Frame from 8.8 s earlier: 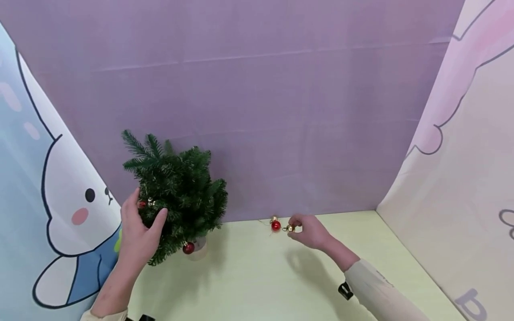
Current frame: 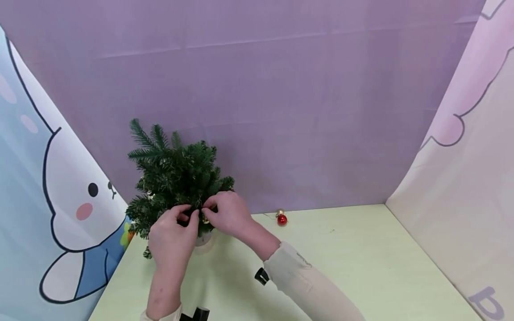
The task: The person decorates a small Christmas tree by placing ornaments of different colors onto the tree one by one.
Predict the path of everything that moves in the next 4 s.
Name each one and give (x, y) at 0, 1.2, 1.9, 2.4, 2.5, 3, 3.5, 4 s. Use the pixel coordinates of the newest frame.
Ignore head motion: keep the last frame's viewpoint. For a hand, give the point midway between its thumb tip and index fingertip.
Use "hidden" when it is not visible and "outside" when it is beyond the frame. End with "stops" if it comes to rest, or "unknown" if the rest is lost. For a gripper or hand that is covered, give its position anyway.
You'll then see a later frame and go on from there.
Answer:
small Christmas tree: (180, 194) (180, 194) (180, 194) (184, 195) (184, 194) (188, 192) stops
shiny red ball ornament: (282, 219) (282, 219) (282, 219) (282, 219) (282, 219) (281, 205) (276, 195) (275, 198)
left hand: (191, 209) (164, 197) (168, 187) stops
right hand: (201, 210) (224, 216) (270, 218) (281, 212) (280, 211) (275, 205) (268, 203) (268, 204)

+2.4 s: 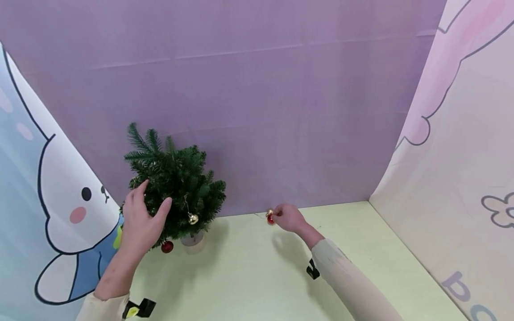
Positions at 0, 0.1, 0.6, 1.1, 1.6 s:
shiny red ball ornament: (271, 219) (271, 219) (271, 211) (268, 201) (267, 203)
right hand: (270, 218) (270, 217) (268, 211) (262, 208) (262, 209)

